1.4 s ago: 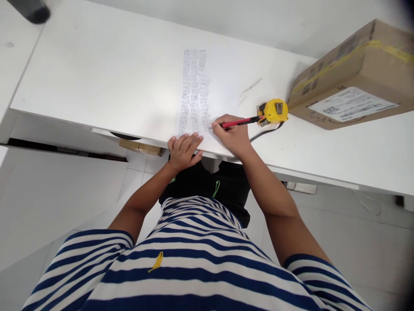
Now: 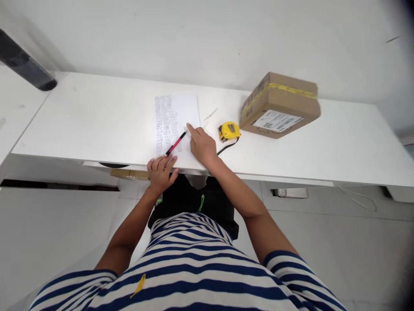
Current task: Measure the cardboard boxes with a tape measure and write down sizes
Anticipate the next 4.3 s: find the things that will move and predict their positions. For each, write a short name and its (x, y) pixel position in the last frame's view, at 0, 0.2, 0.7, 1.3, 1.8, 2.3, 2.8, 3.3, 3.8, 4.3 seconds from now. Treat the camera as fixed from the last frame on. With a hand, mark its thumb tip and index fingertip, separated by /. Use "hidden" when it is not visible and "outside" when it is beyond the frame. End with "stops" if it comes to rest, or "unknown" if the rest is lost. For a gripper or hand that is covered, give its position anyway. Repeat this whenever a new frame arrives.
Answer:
yellow tape measure: (229, 131) (225, 128) (240, 131) (288, 140) (345, 165) (332, 165) (341, 178) (338, 131) (312, 126) (312, 129)
cardboard box with yellow tape: (279, 105) (279, 105) (279, 105) (259, 108) (256, 129) stops
left hand: (176, 169)/(175, 158) (170, 164)/(169, 157) (217, 159)/(218, 155) (254, 109)/(243, 101) (228, 144)/(217, 132) (288, 165)/(264, 155) (291, 167)/(256, 164) (215, 98)/(200, 104) (228, 104)/(212, 115) (224, 107)/(207, 116)
right hand: (196, 137)/(190, 125) (219, 128)/(224, 116) (231, 134)/(243, 121) (302, 135)/(273, 131) (355, 182)/(337, 131) (271, 173)/(361, 132) (267, 183)/(366, 150) (298, 133)/(337, 112) (286, 132)/(310, 108) (287, 139)/(315, 110)

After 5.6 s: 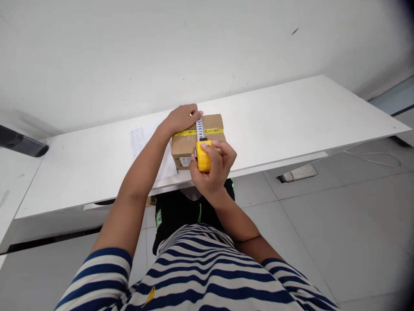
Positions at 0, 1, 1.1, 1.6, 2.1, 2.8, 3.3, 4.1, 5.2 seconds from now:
yellow tape measure: (204, 155) (234, 164) (235, 170) (245, 165) (244, 179) (266, 118) (246, 122) (249, 126) (249, 126)
cardboard box with yellow tape: (197, 141) (197, 140) (192, 141) (206, 142) (211, 145) stops
left hand: (205, 113)/(193, 120) (190, 133)/(186, 120) (179, 137)/(179, 122) (181, 158)/(182, 148) (229, 191)/(224, 186) (169, 126)/(165, 139) (197, 130)/(190, 145) (195, 125)/(189, 143) (199, 127)/(188, 144)
right hand: (198, 157)/(202, 142) (242, 156)/(244, 145) (245, 152)/(234, 148) (247, 141)/(233, 146) (277, 177)/(261, 147) (287, 95)/(268, 104) (260, 104)/(249, 112) (259, 110)/(251, 117) (263, 107)/(252, 117)

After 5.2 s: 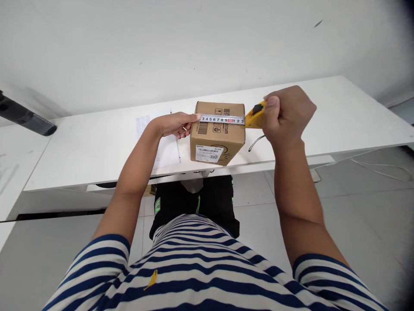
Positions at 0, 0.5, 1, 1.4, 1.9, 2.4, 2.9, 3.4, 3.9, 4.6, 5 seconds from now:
red and black pen: (146, 152) (146, 152) (146, 152) (146, 152) (146, 152) (157, 153) (166, 157) (170, 153) stops
yellow tape measure: (256, 116) (254, 115) (249, 169) (188, 188) (198, 146) (190, 135) (193, 138) stops
cardboard box with yellow tape: (218, 133) (218, 133) (218, 133) (218, 133) (239, 111) (244, 108) stops
left hand: (205, 115)/(192, 132) (203, 113)/(189, 129) (212, 157)/(191, 167) (171, 175)/(168, 187) (143, 162)/(144, 163) (151, 162)/(155, 168) (165, 179)/(166, 174) (172, 179)/(171, 175) stops
right hand: (272, 97)/(260, 108) (267, 98)/(256, 108) (231, 152)/(231, 143) (193, 175)/(190, 178) (198, 128)/(200, 137) (183, 130)/(184, 124) (152, 159)/(154, 154) (158, 162)/(162, 163) (160, 162)/(163, 163) (162, 161)/(164, 163) (163, 161)/(165, 163)

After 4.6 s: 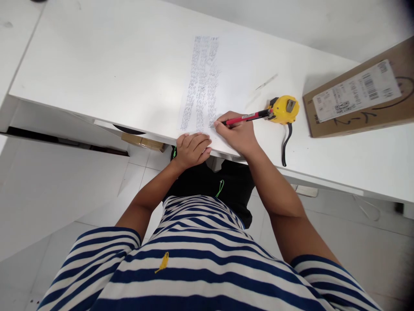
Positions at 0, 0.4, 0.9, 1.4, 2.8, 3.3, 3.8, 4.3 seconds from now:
red and black pen: (243, 119) (245, 119) (245, 118) (246, 118) (234, 110) stops
yellow tape measure: (284, 109) (284, 109) (284, 109) (284, 109) (280, 104) (343, 115) outside outside
cardboard box with yellow tape: (362, 92) (362, 92) (362, 92) (362, 92) (362, 92) (362, 92) (373, 83) (341, 97)
left hand: (208, 149)/(210, 141) (208, 150)/(208, 141) (208, 149)/(209, 141) (209, 149)/(207, 142) (201, 142)/(201, 137) (198, 138)/(200, 134) (308, 89)/(290, 70) (367, 34)/(329, 75)
right hand: (215, 124)/(216, 128) (216, 124)/(217, 128) (218, 123)/(220, 128) (217, 123)/(220, 128) (276, 100)/(275, 103) (307, 115)/(314, 97) outside outside/(383, 135)

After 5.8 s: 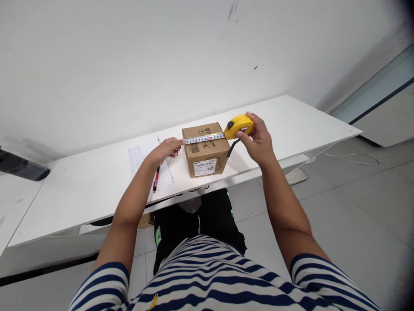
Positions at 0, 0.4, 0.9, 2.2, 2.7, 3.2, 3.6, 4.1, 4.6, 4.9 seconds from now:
yellow tape measure: (239, 126) (238, 128) (244, 133) (216, 158) (220, 156) (238, 160) (230, 159) (207, 166) (240, 137) (228, 139)
cardboard box with yellow tape: (206, 149) (206, 149) (206, 149) (206, 149) (206, 149) (193, 147) (194, 158) (189, 160) stops
left hand: (187, 141)/(179, 149) (191, 139)/(183, 150) (183, 127)/(175, 136) (207, 122)/(201, 130) (214, 125)/(209, 129) (186, 145)/(186, 131) (168, 157)/(181, 154) (197, 165)/(190, 178) (160, 145)/(158, 151) (175, 147)/(172, 155)
right hand: (237, 137)/(245, 116) (236, 137)/(244, 116) (237, 145)/(254, 121) (208, 158)/(211, 147) (209, 162)/(233, 145) (238, 157)/(239, 155) (228, 158)/(229, 153) (204, 178)/(212, 158) (238, 145)/(252, 126) (227, 150)/(237, 131)

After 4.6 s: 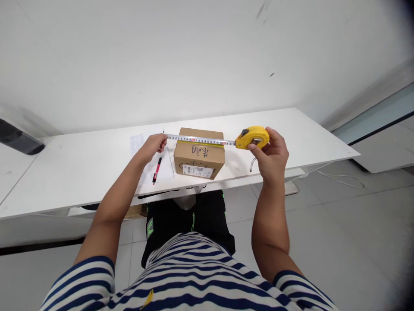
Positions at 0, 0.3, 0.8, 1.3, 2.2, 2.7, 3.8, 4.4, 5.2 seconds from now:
red and black pen: (157, 170) (157, 170) (157, 170) (157, 170) (152, 163) (158, 175) (173, 172) stops
yellow tape measure: (252, 138) (240, 139) (239, 140) (221, 149) (193, 162) (182, 158) (178, 159) stops
cardboard box with yellow tape: (199, 154) (199, 154) (199, 154) (199, 154) (209, 136) (207, 136) (194, 137) stops
left hand: (166, 135)/(164, 141) (182, 139)/(177, 147) (180, 137)/(177, 147) (177, 137)/(171, 149) (151, 173)/(149, 181) (155, 189)/(153, 198) (165, 197)/(160, 189) stops
right hand: (247, 146)/(264, 129) (235, 150)/(248, 132) (236, 150)/(249, 131) (218, 163)/(239, 136) (194, 162)/(205, 148) (183, 155)/(189, 148) (157, 179)/(162, 181) (159, 179)/(163, 181) (161, 179)/(164, 181)

